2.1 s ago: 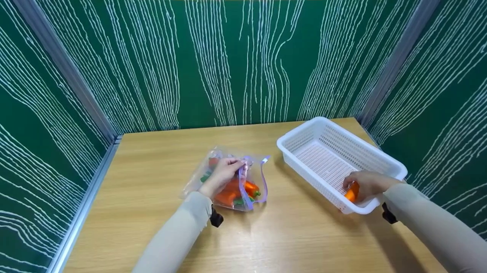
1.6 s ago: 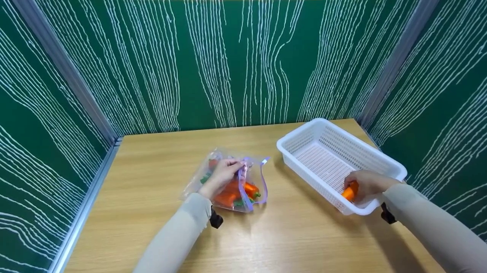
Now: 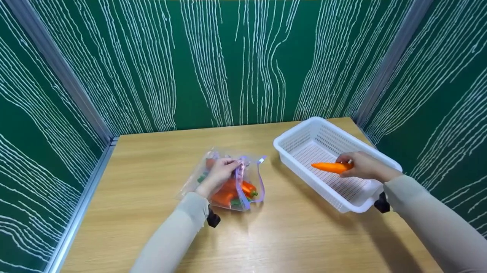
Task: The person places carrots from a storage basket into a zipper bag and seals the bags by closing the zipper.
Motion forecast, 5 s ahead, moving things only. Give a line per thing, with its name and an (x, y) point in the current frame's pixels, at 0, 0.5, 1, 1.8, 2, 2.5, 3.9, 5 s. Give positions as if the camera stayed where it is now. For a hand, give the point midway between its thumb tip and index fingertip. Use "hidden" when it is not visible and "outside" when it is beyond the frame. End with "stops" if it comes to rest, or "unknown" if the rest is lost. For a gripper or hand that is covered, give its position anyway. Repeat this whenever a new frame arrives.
orange carrot: (333, 168) (327, 158) (324, 157) (305, 161) (300, 163) (289, 170) (265, 180) (254, 185)
right hand: (345, 170) (339, 161) (336, 160) (319, 163) (313, 166) (303, 172) (279, 181) (271, 186)

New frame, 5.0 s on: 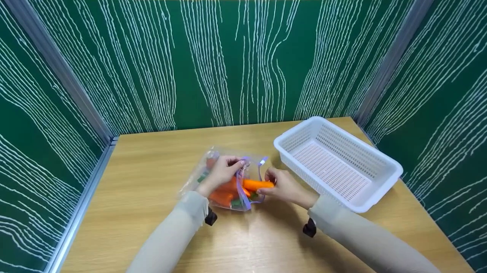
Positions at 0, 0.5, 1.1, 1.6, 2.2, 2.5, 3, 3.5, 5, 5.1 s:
clear zipper bag with purple seal: (225, 180) (225, 181) (225, 181) (225, 181) (225, 181) (225, 181) (227, 181) (227, 182) (236, 175) (236, 172)
orange carrot: (254, 185) (251, 189) (244, 187) (237, 184) (234, 183) (232, 183) (233, 183) (233, 183) hidden hidden
left hand: (256, 161) (255, 161) (255, 161) (255, 161) (254, 161) (254, 160) (254, 161) (253, 160) (244, 155) (244, 156)
right hand: (272, 186) (270, 192) (267, 190) (261, 188) (255, 182) (254, 182) (269, 169) (269, 164) (267, 145) (267, 143)

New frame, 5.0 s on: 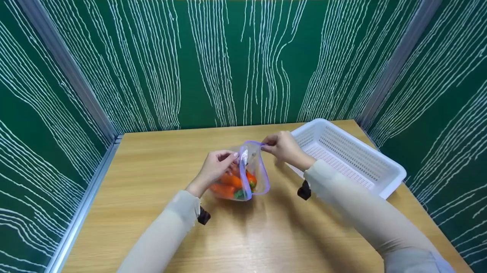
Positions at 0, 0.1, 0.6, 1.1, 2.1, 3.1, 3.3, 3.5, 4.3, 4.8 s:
clear zipper bag with purple seal: (239, 174) (239, 172) (246, 163) (247, 160) (247, 154) (246, 152) (245, 152) (244, 153) (245, 153) (247, 156)
left hand: (248, 155) (248, 156) (252, 170) (252, 173) (220, 139) (213, 126) (211, 125) (215, 119) (260, 115) (278, 124)
right hand: (270, 146) (271, 143) (275, 135) (277, 132) (292, 125) (295, 127) (294, 126) (292, 126) (288, 127) (287, 127)

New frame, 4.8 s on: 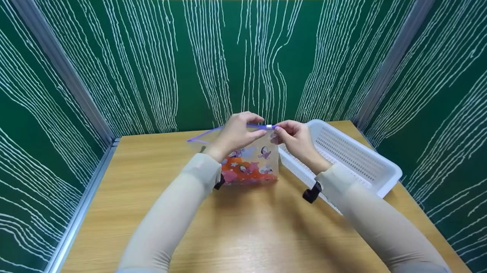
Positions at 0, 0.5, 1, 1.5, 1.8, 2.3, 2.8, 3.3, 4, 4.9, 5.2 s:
left hand: (275, 125) (279, 127) (282, 129) (282, 129) (280, 130) (273, 131) (262, 133) (255, 134) (242, 135) (225, 136) (223, 138)
right hand: (284, 127) (282, 128) (282, 129) (282, 129) (282, 130) (284, 130) (288, 130) (291, 131) (298, 130) (302, 130) (303, 130)

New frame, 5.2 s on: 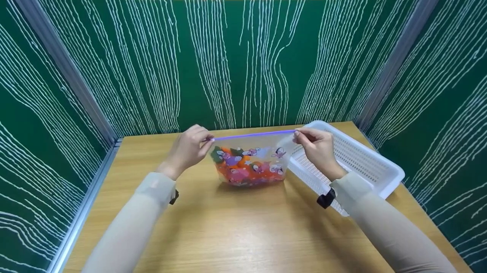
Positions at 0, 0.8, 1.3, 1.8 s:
left hand: (224, 139) (230, 147) (235, 151) (232, 152)
right hand: (305, 131) (308, 132) (292, 147) (285, 161)

